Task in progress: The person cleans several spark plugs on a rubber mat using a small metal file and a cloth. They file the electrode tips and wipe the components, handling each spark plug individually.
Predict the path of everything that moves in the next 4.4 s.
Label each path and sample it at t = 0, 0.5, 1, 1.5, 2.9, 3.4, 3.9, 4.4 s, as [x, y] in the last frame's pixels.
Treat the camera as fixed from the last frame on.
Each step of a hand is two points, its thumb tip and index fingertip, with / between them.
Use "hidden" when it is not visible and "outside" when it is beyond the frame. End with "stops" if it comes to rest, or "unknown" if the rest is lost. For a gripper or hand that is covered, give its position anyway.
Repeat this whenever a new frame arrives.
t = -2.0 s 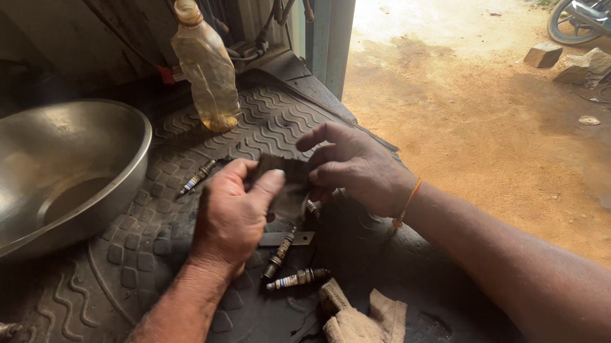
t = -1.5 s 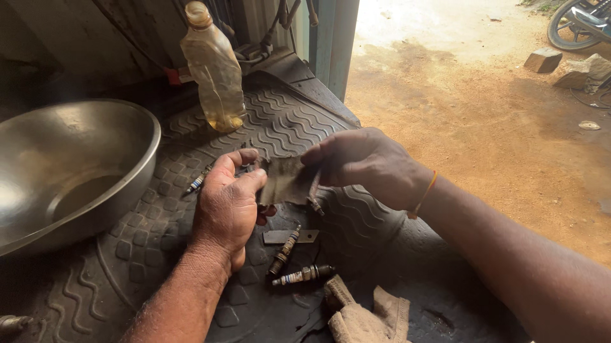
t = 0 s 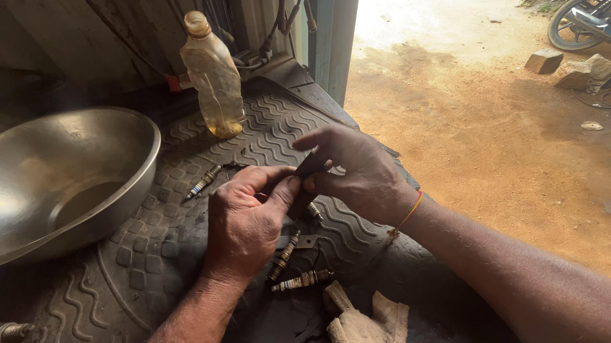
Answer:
dark piece of sandpaper: [305, 176] [335, 138] [330, 159] [320, 168] [310, 180] [302, 185] [305, 186] [310, 196]
spark plug with dark threaded tip: [313, 211] [313, 211] [307, 198] [310, 190] [303, 191] stops
left hand: [295, 177]/[294, 170] [317, 178]/[290, 189] [309, 206]/[300, 190] [308, 193]/[298, 193] [299, 191]/[295, 196] [292, 191]/[291, 199] [289, 189]/[289, 197] [291, 194]/[290, 199]
right hand: [311, 181]/[299, 146] [338, 133]/[332, 135] [333, 166]/[327, 161] [325, 176]/[321, 169] [309, 181]/[312, 175] [306, 180]/[313, 180] [304, 177]/[308, 177] [313, 187]/[306, 181]

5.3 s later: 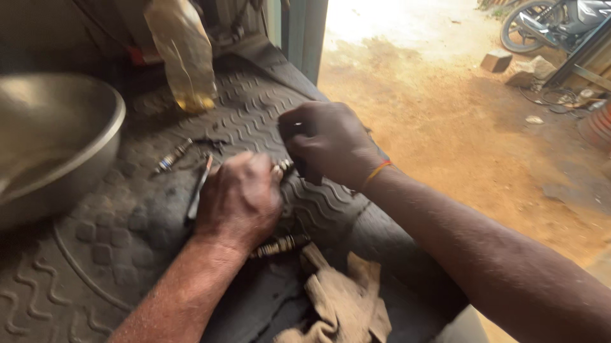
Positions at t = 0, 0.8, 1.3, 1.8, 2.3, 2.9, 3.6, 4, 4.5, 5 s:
dark piece of sandpaper: [304, 164] [313, 159] [313, 146] [315, 151] [305, 161] [298, 152] [292, 175] [299, 177] [295, 180] [292, 178]
spark plug with dark threaded tip: [282, 169] [283, 172] [284, 167] [275, 156] [272, 153] [267, 153] [273, 157] [276, 159] [271, 158] [272, 155]
left hand: [272, 169]/[267, 175] [288, 179]/[282, 160] [284, 172]/[280, 161] [272, 155]/[278, 160] [268, 150]/[273, 159] [264, 147]/[268, 162] [273, 147]/[269, 159] [271, 143]/[283, 169] [268, 140]/[282, 167] [270, 138]/[274, 168]
right hand: [294, 142]/[282, 132] [310, 153]/[306, 147] [315, 120]/[314, 114] [312, 135]/[307, 128] [303, 147]/[286, 141] [284, 164]/[281, 145] [286, 161]/[291, 154] [284, 158]/[290, 158] [276, 158]/[286, 156] [282, 160]/[289, 149]

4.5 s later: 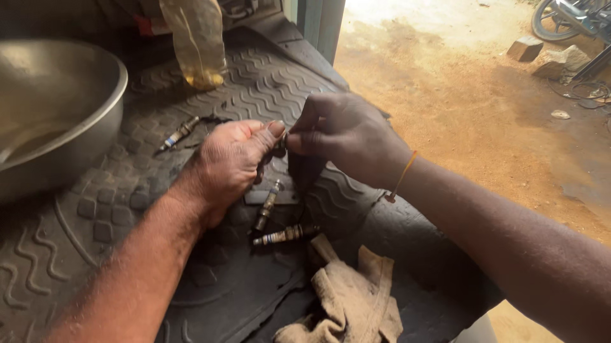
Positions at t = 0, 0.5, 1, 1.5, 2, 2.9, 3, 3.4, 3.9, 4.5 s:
dark piece of sandpaper: [305, 167] [303, 164] [300, 165] [294, 159] [271, 138] [284, 165] [285, 168] stops
spark plug with dark threaded tip: [282, 142] [282, 139] [277, 142] [268, 136] [260, 131] hidden hidden hidden [262, 148] [263, 146]
left hand: [279, 122]/[293, 153] [281, 120]/[284, 153] [275, 118]/[290, 147] [267, 112]/[278, 142] [257, 117]/[260, 152] [260, 123]/[265, 153] [261, 123]/[260, 156] [260, 123]/[262, 158] stops
right hand: [286, 142]/[298, 140] [292, 145]/[301, 133] [289, 138]/[297, 131] [279, 136]/[289, 131] [273, 152]/[280, 147] [273, 148]/[276, 138] [274, 149]/[279, 139] [271, 145]/[276, 139] [273, 150]/[275, 145] [270, 147]/[279, 143]

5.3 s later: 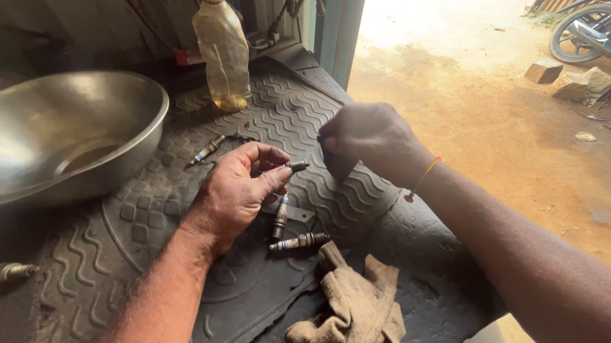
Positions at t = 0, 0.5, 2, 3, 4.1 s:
dark piece of sandpaper: [337, 162] [326, 164] [318, 176] [312, 159] [318, 182]
spark plug with dark threaded tip: [285, 169] [285, 167] [301, 163] [297, 160] [281, 158]
left hand: [287, 169]/[288, 164] [295, 174]/[295, 158] [296, 164]/[302, 174] [302, 166]/[306, 160] [299, 158]/[303, 164]
right hand: [326, 142]/[321, 135] [314, 144]/[309, 137] [309, 161]/[312, 160] [310, 157]/[305, 147] [310, 145]/[303, 147]

